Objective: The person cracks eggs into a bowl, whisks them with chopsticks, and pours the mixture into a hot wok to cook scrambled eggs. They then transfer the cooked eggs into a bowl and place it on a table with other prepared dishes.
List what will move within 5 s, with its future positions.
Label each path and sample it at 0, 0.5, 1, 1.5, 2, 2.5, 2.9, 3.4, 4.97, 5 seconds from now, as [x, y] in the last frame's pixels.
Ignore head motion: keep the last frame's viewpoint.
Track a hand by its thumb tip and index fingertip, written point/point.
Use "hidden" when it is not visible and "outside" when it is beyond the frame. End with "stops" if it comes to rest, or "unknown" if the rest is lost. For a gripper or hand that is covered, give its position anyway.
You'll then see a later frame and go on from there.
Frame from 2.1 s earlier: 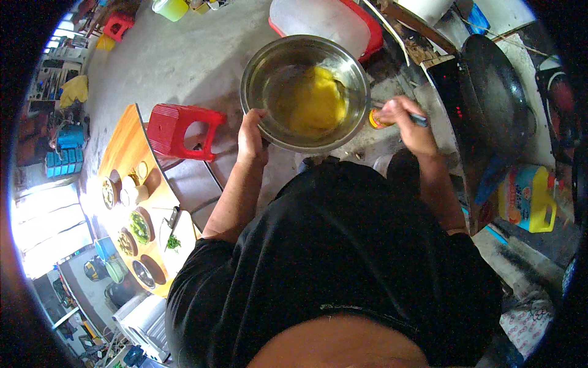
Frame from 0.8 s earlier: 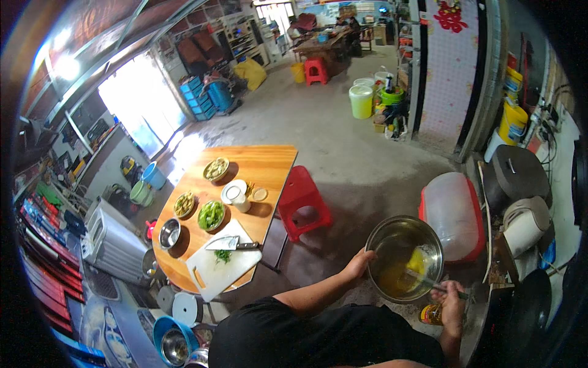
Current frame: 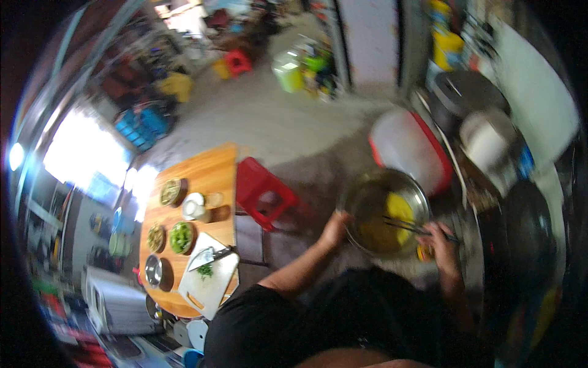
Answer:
large steel mixing bowl: [383, 213] [383, 203] [382, 186] [371, 165] [379, 142] [477, 133] [527, 163] [541, 169] [533, 143] [533, 143]
pair of dark chopsticks: [419, 230] [463, 242] [488, 329] [523, 266] [529, 237] [545, 286] [528, 320] [527, 315] [518, 321] [518, 321]
left hand: [344, 211]/[349, 214] [343, 198]/[350, 198] [347, 179]/[357, 180] [335, 170]/[345, 167] [338, 146]/[349, 143] [447, 101]/[451, 104] [520, 130]/[515, 134] [541, 134]/[534, 134] [539, 103]/[530, 94] [540, 104]/[531, 93]
right hand: [431, 228]/[422, 233] [488, 253]/[476, 250] [499, 349]/[496, 340] [524, 262]/[522, 259] [527, 230]/[526, 228] [552, 281]/[549, 275] [536, 318]/[534, 312] [526, 326]/[528, 318] [521, 332]/[521, 324] [521, 332]/[522, 324]

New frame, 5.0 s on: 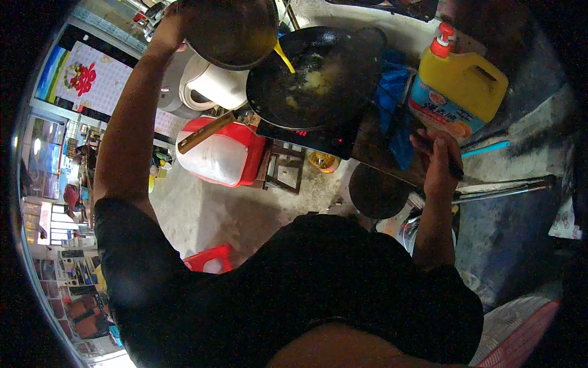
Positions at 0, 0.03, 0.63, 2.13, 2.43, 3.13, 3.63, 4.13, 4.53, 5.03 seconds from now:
large steel mixing bowl: [229, 28] [229, 28] [259, 44] [232, 60] [228, 48] [236, 61] [230, 56] [231, 54] [229, 49] [234, 53]
pair of dark chopsticks: [418, 136] [418, 136] [415, 140] [383, 154] [391, 168] [421, 181] [426, 155] [422, 173] [423, 175] [412, 143]
left hand: [181, 13]/[181, 15] [182, 13]/[181, 14] [226, 59]/[213, 20] [198, 75]/[198, 58] [194, 72]/[204, 67] [202, 84]/[212, 80] [201, 75]/[185, 54] [205, 70]/[184, 44] [198, 73]/[178, 50] [202, 76]/[182, 53]
right hand: [439, 139]/[430, 131] [439, 139]/[430, 130] [423, 145]/[416, 133] [375, 151]/[365, 144] [393, 176]/[387, 157] [421, 207]/[425, 192] [432, 193]/[435, 173] [425, 191]/[421, 177] [421, 197]/[417, 183] [412, 156]/[404, 139]

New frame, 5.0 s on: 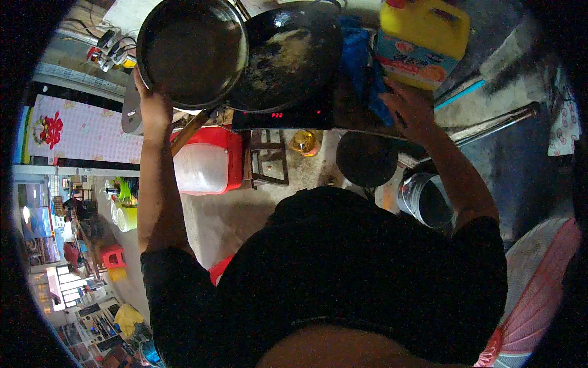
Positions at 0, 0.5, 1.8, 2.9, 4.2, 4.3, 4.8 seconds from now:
large steel mixing bowl: [192, 52] [192, 56] [196, 59] [198, 67] [207, 68] [204, 68] [215, 48]
metal spatula with black handle: [370, 61] [368, 55] [313, 69] [337, 52] [341, 30] [341, 33] [345, 30]
left hand: [164, 83]/[140, 66] [164, 81]/[142, 63] [166, 73]/[160, 63] [163, 78]/[170, 76] [170, 82]/[178, 91] [169, 77]/[174, 87] [203, 57]/[192, 53]
right hand: [395, 110]/[383, 94] [364, 80]/[361, 59] [351, 82]/[336, 66] [369, 48]/[364, 48] [388, 25]/[381, 18] [379, 30]/[375, 24] [372, 42]/[371, 32]

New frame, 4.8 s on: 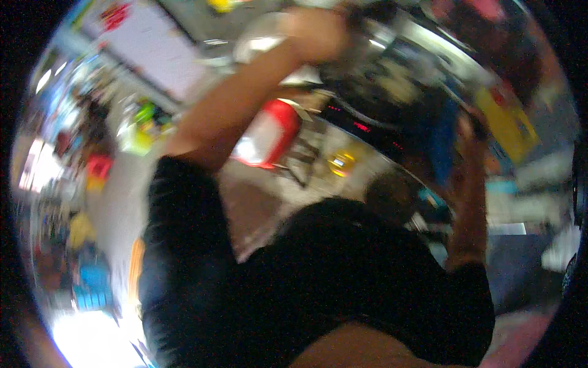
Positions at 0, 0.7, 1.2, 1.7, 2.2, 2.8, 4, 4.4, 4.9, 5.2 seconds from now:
large steel mixing bowl: [356, 41] [325, 47] [372, 65] [380, 61] [357, 34] [362, 61] [377, 48] [385, 44] [366, 17] [366, 12]
metal spatula with black handle: [454, 98] [441, 98] [450, 74] hidden hidden [439, 63] hidden hidden [454, 97] [439, 112]
left hand: [344, 41]/[332, 31] [292, 40]/[285, 39] [336, 42]/[337, 48] [353, 38]/[347, 36] [335, 25]/[330, 23] [330, 41]/[330, 52] [353, 40]/[350, 24] [364, 44]/[358, 42] [321, 24]/outside [314, 34]/outside
right hand: [465, 118]/[467, 109] [468, 115]/[463, 107] [489, 99]/[483, 86] [457, 94]/[455, 84] [433, 85]/[430, 78] [482, 91]/[476, 79] [416, 84]/[414, 72] [472, 119]/[473, 108] [470, 131]/[471, 120] [467, 115]/[464, 114]

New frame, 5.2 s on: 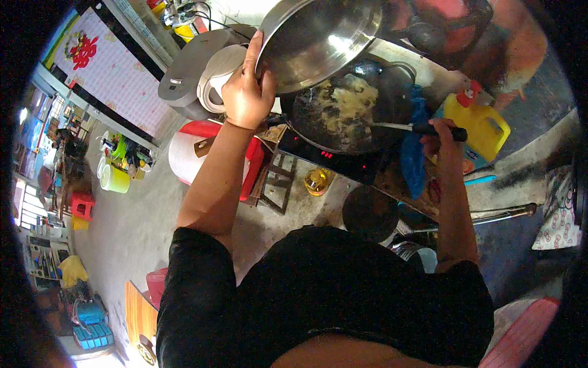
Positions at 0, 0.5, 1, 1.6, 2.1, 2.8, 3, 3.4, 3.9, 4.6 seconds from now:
large steel mixing bowl: [318, 39] [316, 60] [364, 62] [328, 77] [308, 56] [333, 63] [324, 66] [259, 68] [161, 218] [144, 302]
metal spatula with black handle: [404, 127] [427, 107] [407, 113] [402, 108] [392, 98] hidden hidden hidden hidden hidden
left hand: [267, 71]/[258, 34] [276, 60]/[282, 29] [326, 72]/[356, 46] [320, 56]/[331, 38] [285, 33]/[286, 10] [313, 71]/[320, 50] [305, 81]/[298, 52] [239, 111]/[233, 101] [160, 270]/[154, 263] [159, 336]/[160, 333]
right hand: [434, 125]/[431, 123] [449, 136]/[451, 124] [429, 141]/[426, 127] [418, 94]/[412, 98] [425, 95]/[417, 90] [408, 131]/[401, 115] [411, 130]/[404, 117] [391, 164]/[383, 151] [221, 273]/[217, 259] [149, 301]/[150, 303]

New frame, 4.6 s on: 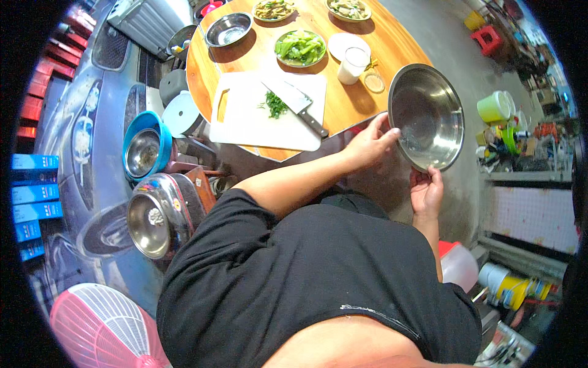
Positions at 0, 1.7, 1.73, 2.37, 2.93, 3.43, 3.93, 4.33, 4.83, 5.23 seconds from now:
large steel mixing bowl: [425, 117] [404, 55] stops
kitchen knife with dark handle: [296, 104] [296, 104] [296, 104] [296, 104] [292, 99] [315, 109] [280, 103] [305, 44] [430, 54] [443, 64]
pile of chopped green onions: [275, 104] [275, 104] [275, 104] [275, 104] [275, 104] [279, 102] [281, 102] [301, 50] [412, 40] [408, 58]
left hand: [394, 134]/[390, 120] [268, 91]/[267, 90] [270, 92]/[268, 90] [251, 104]/[246, 102] [272, 119]/[261, 101] [283, 107]/[268, 91] [289, 97]/[277, 87] [307, 44]/[302, 30] [421, 37]/[415, 35] [404, 45]/[401, 43]
right hand: [432, 166]/[428, 159] [410, 184]/[395, 188] [411, 189]/[396, 192] [389, 191]/[384, 190] [304, 132]/[311, 109] [324, 129]/[323, 132] [283, 131]/[286, 131] [303, 93]/[307, 90] [426, 68]/[427, 69] [443, 79]/[439, 80]

